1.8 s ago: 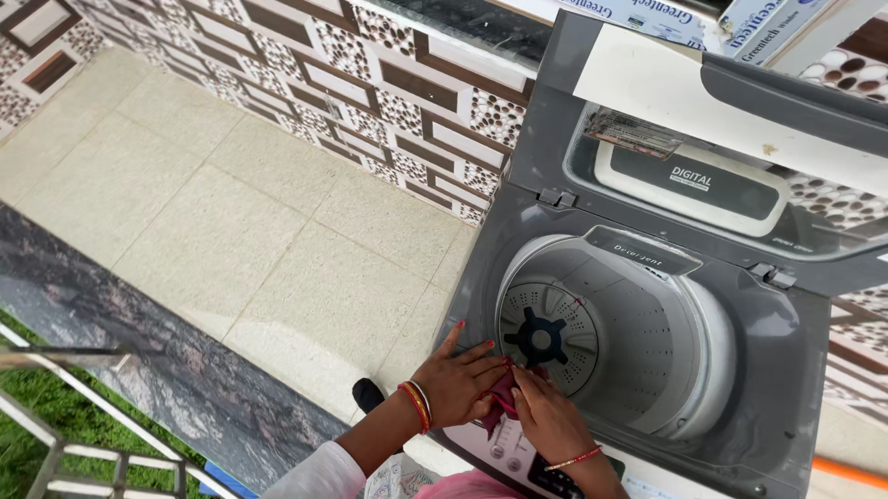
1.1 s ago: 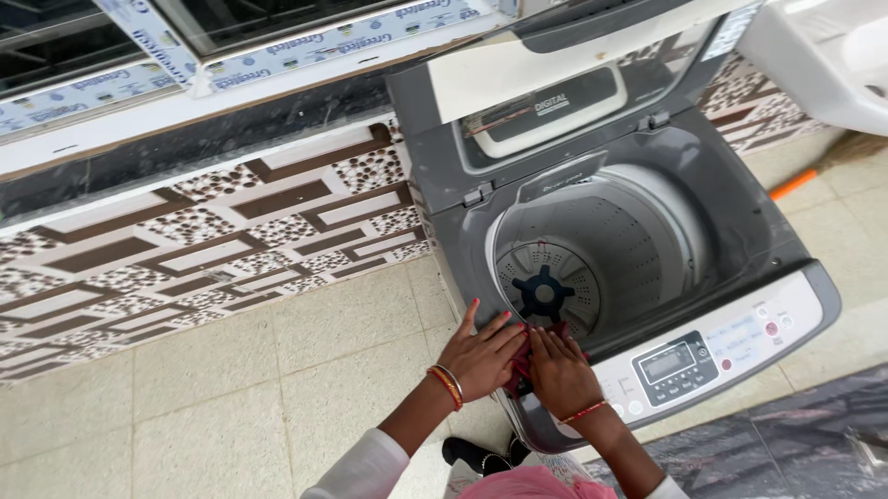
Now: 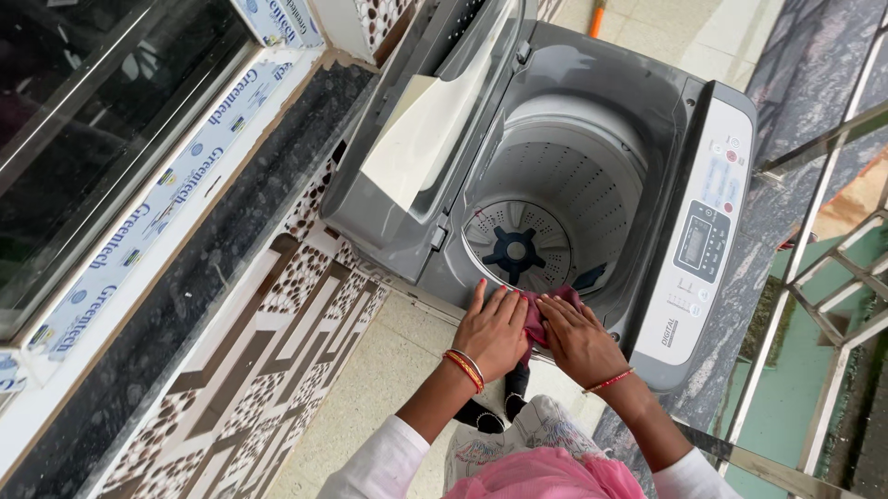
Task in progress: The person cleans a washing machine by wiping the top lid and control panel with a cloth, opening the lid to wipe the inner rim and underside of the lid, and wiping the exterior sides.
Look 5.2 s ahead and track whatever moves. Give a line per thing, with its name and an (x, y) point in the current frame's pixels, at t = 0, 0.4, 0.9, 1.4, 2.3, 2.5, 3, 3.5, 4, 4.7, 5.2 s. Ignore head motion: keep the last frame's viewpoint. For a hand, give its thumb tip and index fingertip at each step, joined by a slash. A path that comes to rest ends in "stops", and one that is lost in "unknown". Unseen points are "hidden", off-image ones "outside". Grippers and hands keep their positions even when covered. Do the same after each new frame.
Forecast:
maroon cloth: (541, 316) (525, 310) (518, 309) (464, 268) (639, 214) (650, 174) (637, 163) (619, 92) (565, 98) (541, 119) (607, 133)
left hand: (522, 330)/(519, 296) (519, 316)/(516, 292) (506, 304)/(506, 272) (464, 298)/(463, 266) (647, 273)/(619, 234) (666, 214)/(637, 194) (654, 197)/(639, 168) (598, 129)/(610, 99) (536, 135)/(547, 110) (519, 142)/(530, 112) (587, 157)/(606, 131)
right hand: (549, 327)/(543, 299) (533, 302)/(524, 283) (529, 315)/(515, 288) (478, 281)/(474, 259) (631, 225)/(625, 219) (643, 188)/(636, 184) (638, 176)/(631, 174) (638, 118)/(623, 86) (582, 123)/(568, 95) (548, 148)/(550, 110) (590, 160)/(624, 128)

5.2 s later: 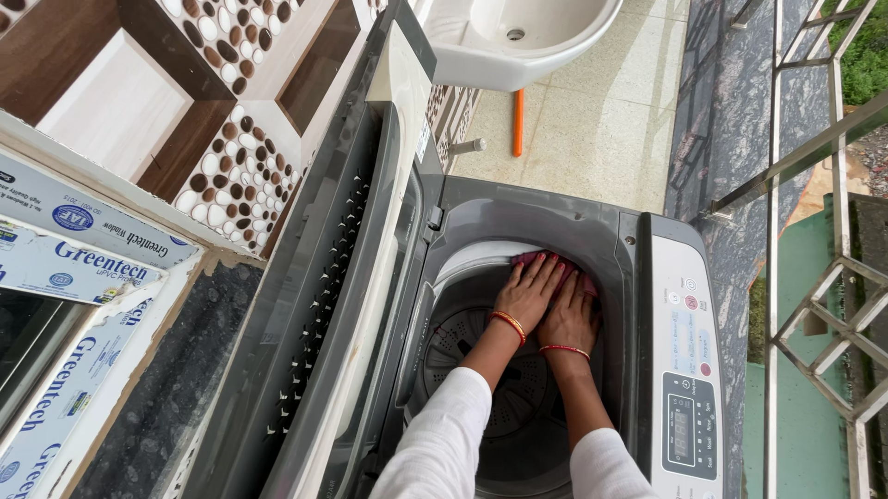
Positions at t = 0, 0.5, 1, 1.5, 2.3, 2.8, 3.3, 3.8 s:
maroon cloth: (558, 270) (485, 267) (495, 256) (547, 271) (541, 267) (542, 323) outside outside
left hand: (541, 293)/(556, 263) (465, 291)/(456, 259) (477, 281)/(479, 249) (526, 292)/(532, 261) (526, 295)/(532, 265) (511, 347)/(516, 311) outside outside
right hand: (544, 308)/(575, 271) (501, 291)/(487, 254) (511, 289)/(509, 248) (546, 305)/(563, 267) (550, 296)/(551, 266) (561, 326)/(557, 313) outside outside

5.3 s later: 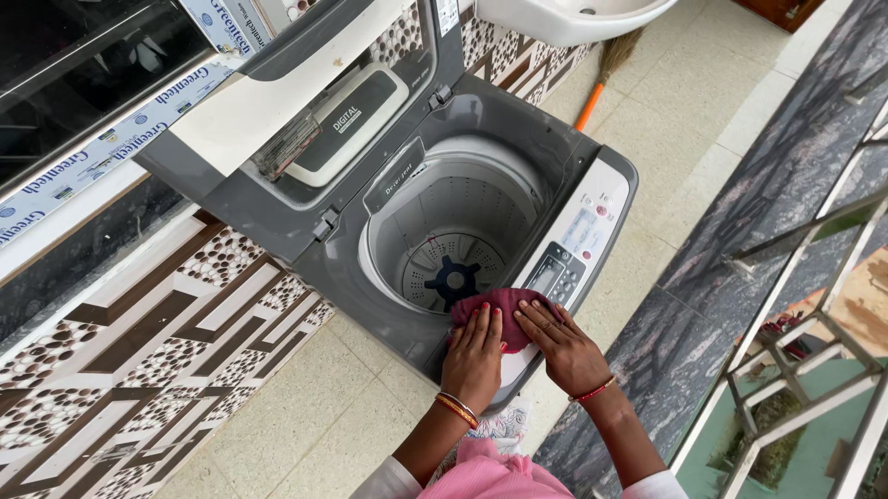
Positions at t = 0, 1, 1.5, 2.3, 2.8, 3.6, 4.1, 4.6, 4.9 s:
maroon cloth: (505, 316) (568, 171) (457, 70) outside (399, 34) (409, 48) (414, 41) (413, 41) (428, 43)
washing machine lid with glass window: (312, 111) (312, 111) (312, 111) (335, 89) (365, 98) (373, 99) (384, 97) (390, 99) (406, 108)
left hand: (503, 344)/(496, 311) (577, 204)/(557, 177) (450, 128)/(435, 82) (330, 32)/(311, 0) (401, 85)/(385, 38) (400, 79)/(394, 48) (406, 69)/(394, 50) (462, 104)/(424, 20) (479, 104)/(428, 34)
right hand: (550, 342)/(518, 311) (603, 161)/(574, 153) (500, 51)/(465, 42) outside (444, 33)/(417, 20) (449, 43)/(411, 28) (441, 30)/(420, 18) (434, 20)/(428, 14) (465, 40)/(429, 13)

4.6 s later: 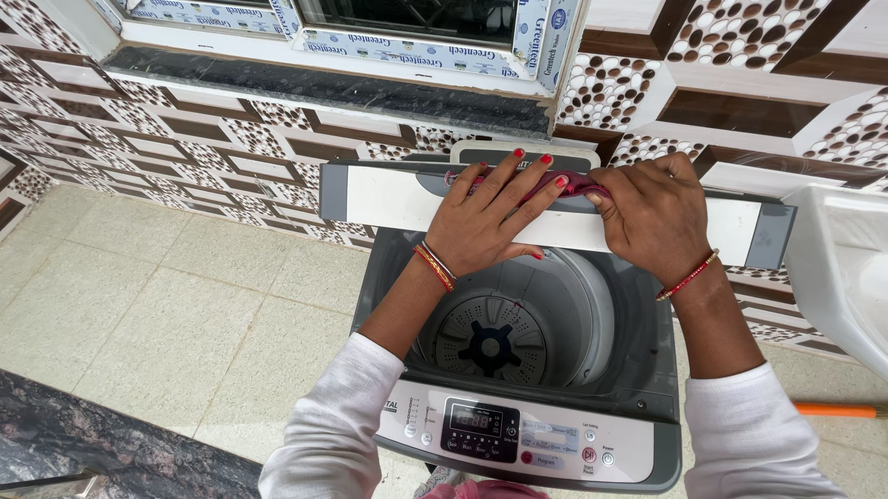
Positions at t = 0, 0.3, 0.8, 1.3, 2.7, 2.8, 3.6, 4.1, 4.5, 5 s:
maroon cloth: (555, 184) (556, 197) (540, 297) (525, 344) (531, 345) (535, 323) (492, 352) (409, 348) (392, 353) (390, 358)
washing machine lid with glass window: (548, 197) (543, 215) (524, 276) (516, 287) (499, 290) stops
left hand: (544, 259)/(563, 181) (548, 274)/(555, 192) (527, 368)/(532, 287) (513, 397)/(520, 337) (492, 333)/(515, 315) (489, 313)/(514, 295) (486, 373)/(487, 333) (412, 367)/(400, 326) (397, 379)/(376, 342) (387, 381)/(371, 343)
right hand: (590, 189)/(597, 181) (588, 227)/(583, 182) (557, 371)/(550, 286) (543, 400)/(532, 338) (580, 355)/(551, 331) (593, 348)/(560, 320) (493, 379)/(494, 333) (412, 366)/(403, 324) (401, 379)/(386, 342) (387, 378)/(376, 339)

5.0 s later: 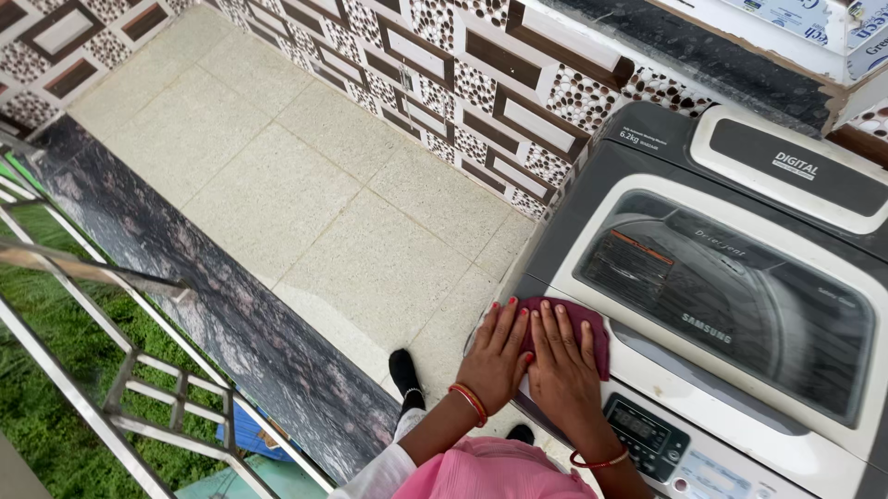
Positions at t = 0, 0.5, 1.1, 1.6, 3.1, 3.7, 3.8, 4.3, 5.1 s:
maroon cloth: (544, 337) (555, 306) (570, 273) (600, 205) (552, 262) (506, 350) (499, 355) (513, 303) (566, 184)
left hand: (530, 357)/(523, 311) (528, 316)/(545, 279) (549, 280)/(580, 250) (584, 206)/(622, 189) (529, 262)/(565, 271) (479, 336)/(506, 358) (475, 339)/(498, 363) (496, 282)/(512, 303) (548, 186)/(569, 183)
right hand: (537, 356)/(538, 312) (536, 319)/(552, 282) (553, 279)/(585, 250) (581, 206)/(624, 189) (529, 256)/(564, 270) (479, 339)/(510, 361) (474, 345)/(503, 368) (490, 297)/(519, 314) (527, 172)/(580, 166)

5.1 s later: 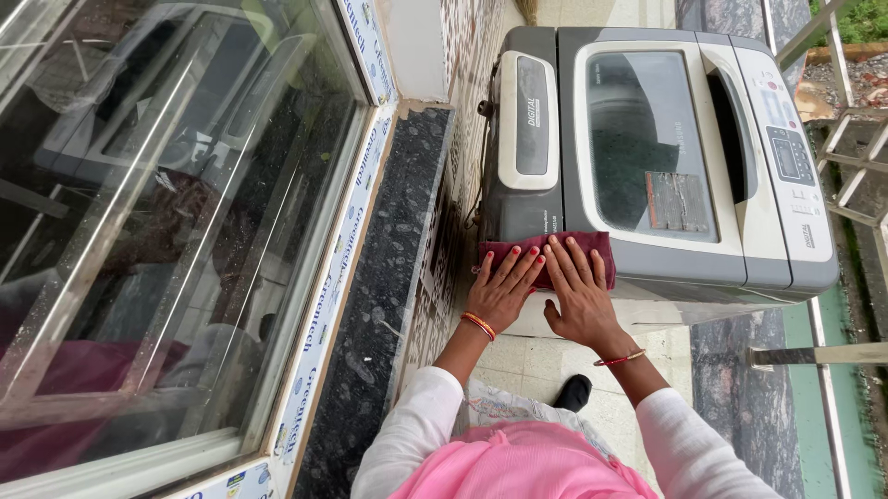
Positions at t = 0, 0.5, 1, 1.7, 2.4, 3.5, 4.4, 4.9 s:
maroon cloth: (547, 259) (587, 260) (714, 267) (757, 253) (744, 202) (603, 189) (600, 198) (716, 201)
left hand: (526, 284)/(541, 258) (581, 291)/(586, 253) (710, 300)/(719, 260) (747, 271)/(761, 245) (746, 216)/(766, 197) (581, 206)/(585, 189) (589, 205)/(571, 187) (703, 220)/(707, 195)
right hand: (550, 302)/(547, 246) (612, 298)/(603, 247) (724, 302)/(732, 253) (777, 256)/(771, 232) (769, 219)/(778, 200) (607, 199)/(623, 171) (602, 215)/(609, 193) (715, 216)/(741, 188)

